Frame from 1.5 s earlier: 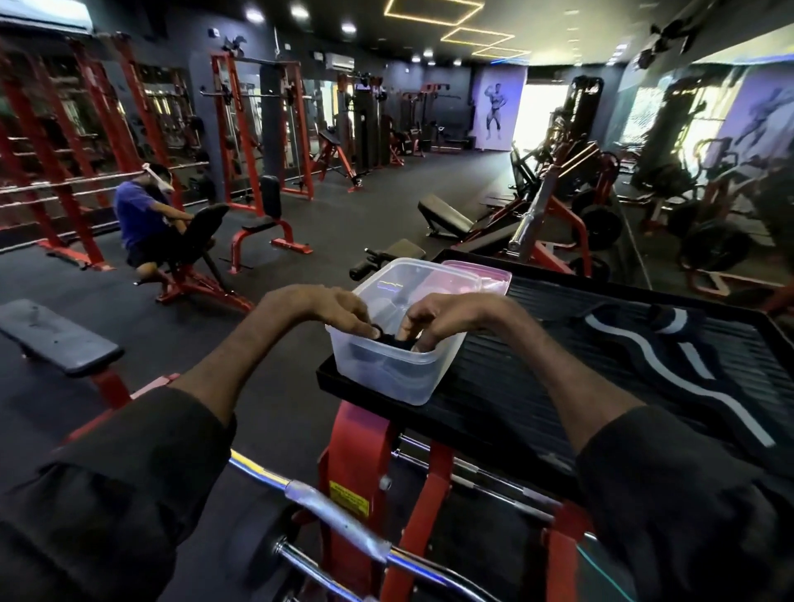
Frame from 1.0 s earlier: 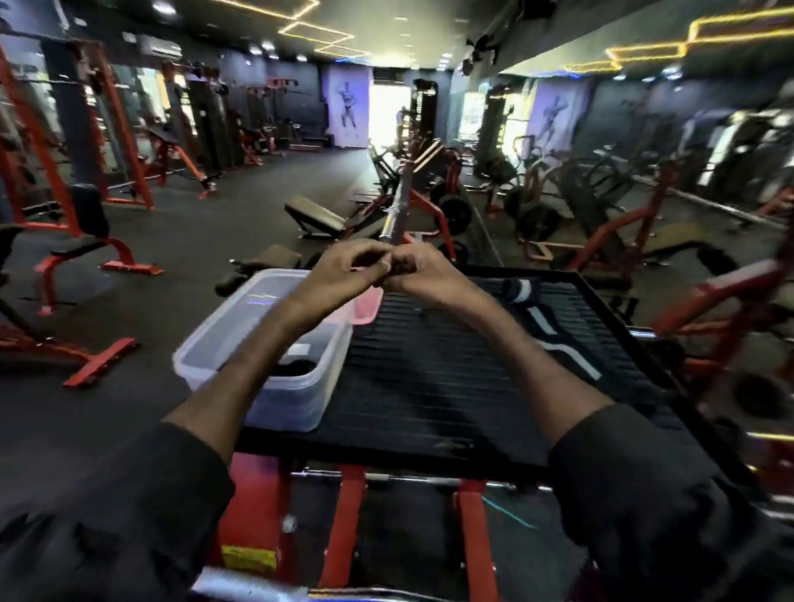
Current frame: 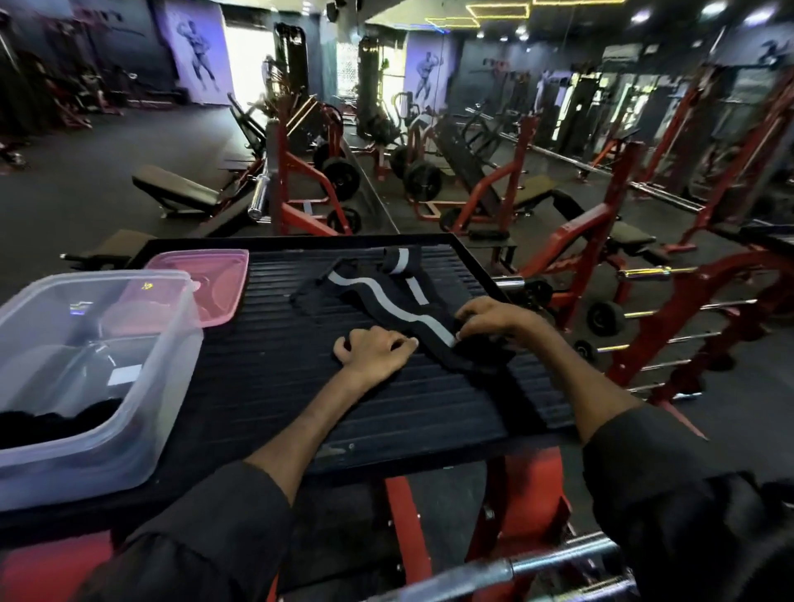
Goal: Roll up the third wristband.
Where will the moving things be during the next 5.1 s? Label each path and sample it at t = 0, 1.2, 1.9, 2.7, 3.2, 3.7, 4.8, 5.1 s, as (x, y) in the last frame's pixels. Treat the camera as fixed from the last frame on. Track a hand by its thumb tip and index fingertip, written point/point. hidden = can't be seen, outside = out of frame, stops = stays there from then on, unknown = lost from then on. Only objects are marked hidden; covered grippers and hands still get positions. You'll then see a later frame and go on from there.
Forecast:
black wristband with grey stripe: (412, 278) (412, 278) (412, 292) (413, 391) (412, 389) (437, 368) (434, 359) (431, 354)
black wristband with grey stripe: (397, 310) (356, 305) (324, 309) (328, 419) (329, 418) (321, 421) stops
left hand: (413, 333)/(407, 356) (365, 309)/(362, 303) (311, 293)/(315, 305) (322, 408)/(306, 440) (312, 360)/(317, 371) (389, 335)/(385, 306) (417, 270)/(424, 276) (410, 260)/(415, 263)
right hand: (450, 342)/(452, 334) (369, 313)/(364, 308) (448, 329)/(443, 323) (433, 434)/(412, 446) (417, 377)/(398, 342) (441, 333)/(436, 290) (431, 269)/(424, 243) (417, 278)/(405, 254)

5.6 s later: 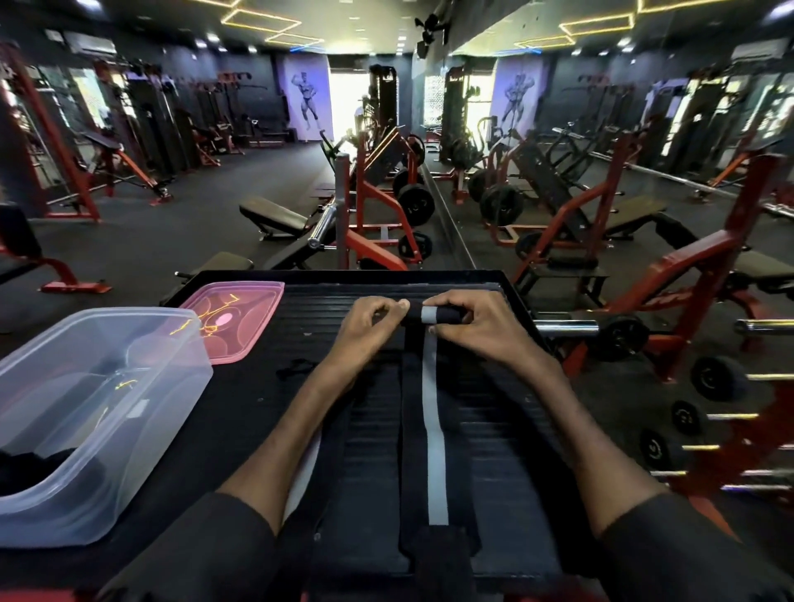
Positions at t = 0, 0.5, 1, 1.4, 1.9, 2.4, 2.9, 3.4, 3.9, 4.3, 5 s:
left hand: (411, 296)/(412, 322) (421, 302)/(424, 308) (415, 304)/(417, 301) (418, 310)/(422, 304) (421, 313)/(424, 296) (425, 323)/(424, 300) (418, 325)/(420, 303) (424, 332)/(421, 306) (420, 332)/(420, 312) (422, 344)/(421, 316) (426, 343)/(426, 326)
right hand: (435, 330)/(426, 309) (438, 317)/(435, 312) (445, 289)/(434, 288) (448, 301)/(441, 294) (444, 314)/(442, 290) (447, 297)/(440, 296) (438, 319)/(440, 303) (439, 305)/(432, 309) (437, 322)/(437, 316) (442, 314)/(437, 302) (442, 336)/(434, 320)

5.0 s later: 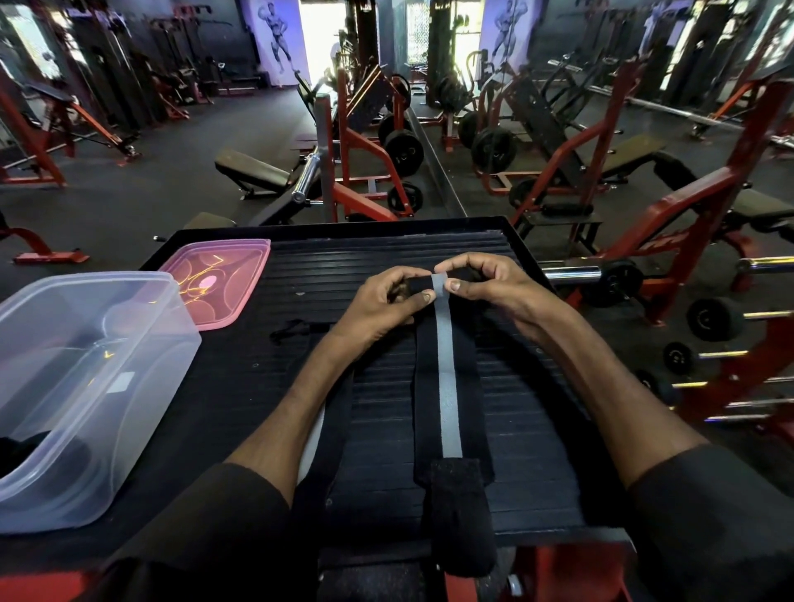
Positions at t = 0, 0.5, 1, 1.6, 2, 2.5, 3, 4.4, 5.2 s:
black wristband with grey stripe: (448, 385) (448, 379) (443, 384) (445, 379) (445, 374) (451, 373) (449, 367) (446, 355) (446, 330)
left hand: (432, 297)/(431, 278) (433, 304)/(429, 277) (433, 308)/(428, 294) (429, 313)/(426, 284) (425, 307)/(422, 280) (431, 314)/(432, 290) (433, 320)/(424, 288) (435, 319)/(428, 280) (440, 324)/(427, 288)
right hand: (448, 288)/(438, 272) (440, 284)/(434, 283) (440, 299)/(441, 281) (441, 318)/(433, 293) (437, 287)/(427, 279) (440, 305)/(436, 286) (439, 282)/(432, 285) (439, 287)/(433, 291) (438, 290)/(429, 289)

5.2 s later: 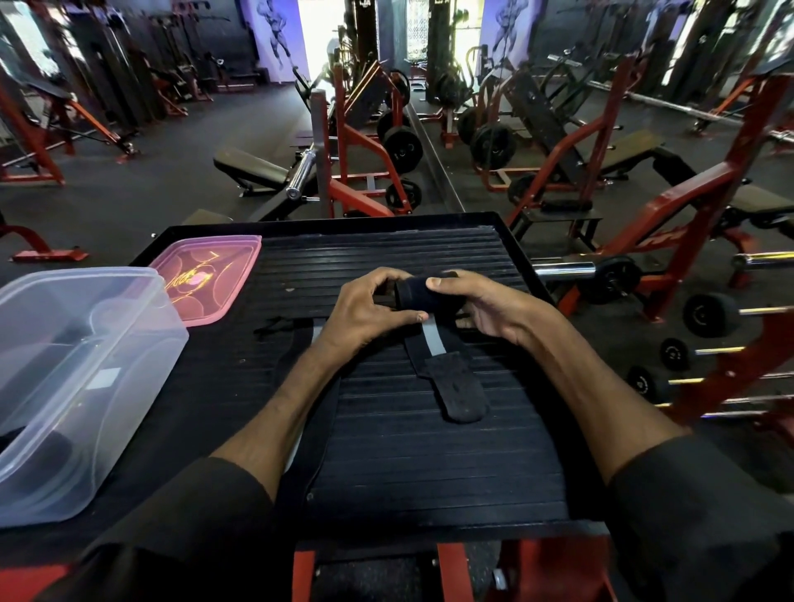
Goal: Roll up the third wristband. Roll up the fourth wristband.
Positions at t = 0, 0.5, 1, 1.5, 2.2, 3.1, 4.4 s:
black wristband with grey stripe: (432, 325) (422, 316) (427, 318) (426, 298) (424, 290) (426, 273) (426, 322)
left hand: (425, 319)/(413, 283) (415, 268)/(415, 272) (424, 336)/(410, 304) (425, 311)/(417, 276) (428, 312)/(417, 283) (424, 299)/(411, 267) (283, 293)/(287, 270)
right hand: (423, 285)/(416, 284) (415, 283)/(416, 272) (434, 322)/(420, 288) (428, 281)/(422, 271) (435, 286)/(424, 257) (440, 295)/(427, 253) (414, 317)/(434, 260)

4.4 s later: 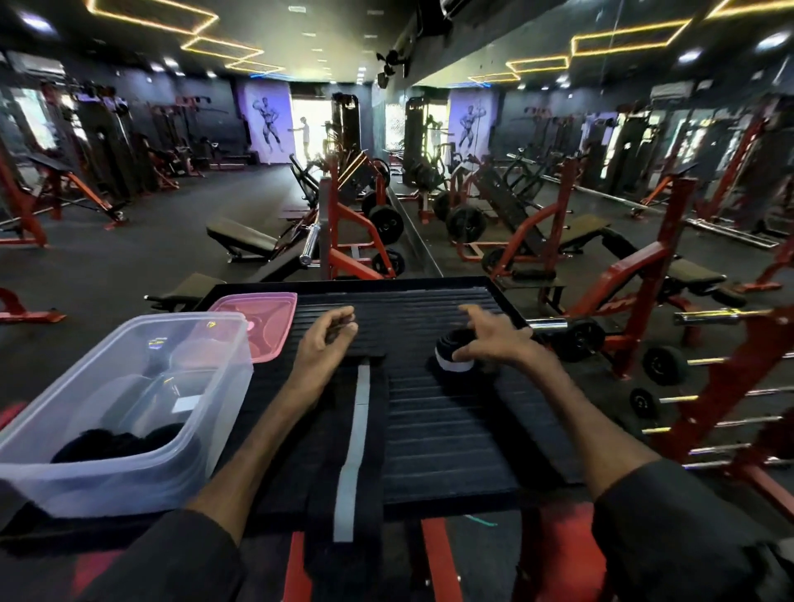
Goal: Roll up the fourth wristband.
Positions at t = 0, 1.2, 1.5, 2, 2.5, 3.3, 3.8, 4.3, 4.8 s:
black wristband with grey stripe: (354, 453) (368, 456) (365, 456) (362, 450) (369, 447) (370, 435) (373, 428) (366, 415) (366, 415)
left hand: (351, 329)/(351, 314) (353, 364)/(351, 354) (357, 370)/(355, 358) (351, 358)/(347, 343) (353, 358)/(357, 347) (354, 361)/(350, 341) (355, 366)/(355, 353) (350, 364)/(349, 338) (353, 375)/(354, 350)
right hand: (446, 349)/(455, 308) (369, 367)/(364, 357) (370, 369)/(363, 349) (366, 340)/(364, 351) (367, 352)/(365, 342) (366, 335)/(368, 353) (369, 362)/(361, 344) (363, 341)/(364, 352) (370, 369)/(364, 347)

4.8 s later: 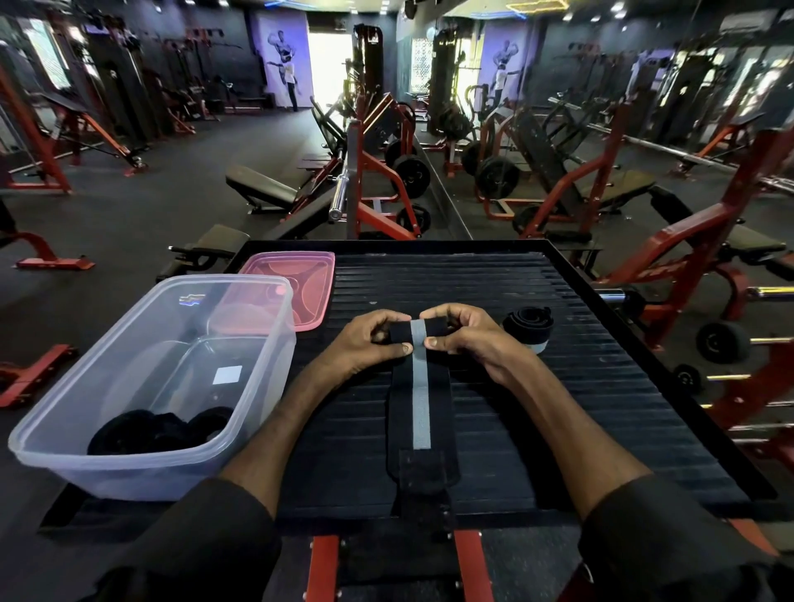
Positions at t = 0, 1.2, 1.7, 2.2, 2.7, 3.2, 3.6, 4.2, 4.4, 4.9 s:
black wristband with grey stripe: (421, 397) (417, 372) (411, 363) (417, 355) (418, 344) (421, 345) (425, 338) (425, 333) (425, 331) (427, 324)
left hand: (407, 353)/(408, 324) (409, 351)/(403, 323) (406, 348)/(401, 311) (413, 331)/(412, 318) (416, 361)/(407, 328) (413, 358)/(410, 317) (412, 346)/(413, 321) (421, 360)/(411, 318) (416, 358)/(412, 312) (419, 352)/(413, 315)
right hand: (427, 348)/(420, 322) (427, 341)/(418, 312) (420, 314)/(417, 327) (423, 321)/(421, 309) (434, 356)/(421, 318) (425, 321)/(424, 332) (434, 339)/(430, 313) (439, 329)/(422, 307) (428, 336)/(421, 321) (441, 353)/(427, 302)

